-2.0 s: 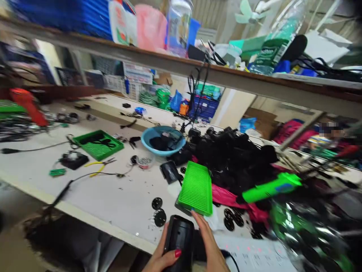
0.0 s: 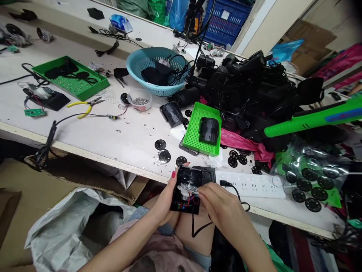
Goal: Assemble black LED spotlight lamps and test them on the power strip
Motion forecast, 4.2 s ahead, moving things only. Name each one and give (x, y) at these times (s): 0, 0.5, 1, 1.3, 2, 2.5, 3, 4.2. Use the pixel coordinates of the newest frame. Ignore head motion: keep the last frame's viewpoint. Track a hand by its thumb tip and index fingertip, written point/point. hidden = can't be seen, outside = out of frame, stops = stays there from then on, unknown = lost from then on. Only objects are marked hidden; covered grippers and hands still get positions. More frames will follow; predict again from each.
black spotlight lamp body: (187, 190) (191, 195) (183, 184) (185, 186) (189, 187) (185, 184) stops
black power cord with plug: (205, 225) (210, 229) (236, 208) (236, 211) (234, 209) (236, 209) (236, 210) (217, 206)
left hand: (176, 170)/(187, 163) (183, 175)/(191, 167) (172, 168)/(185, 164) (175, 168)/(184, 160) (180, 174)/(186, 160) (175, 169)/(181, 159) (172, 168)/(179, 159) (177, 168)/(187, 167)
right hand: (202, 196)/(195, 196) (208, 200)/(199, 201) (198, 210)/(199, 206) (194, 216)/(191, 225) (196, 217)/(193, 226) (201, 222)/(199, 227) (203, 227)/(199, 233) (234, 185)/(230, 180)

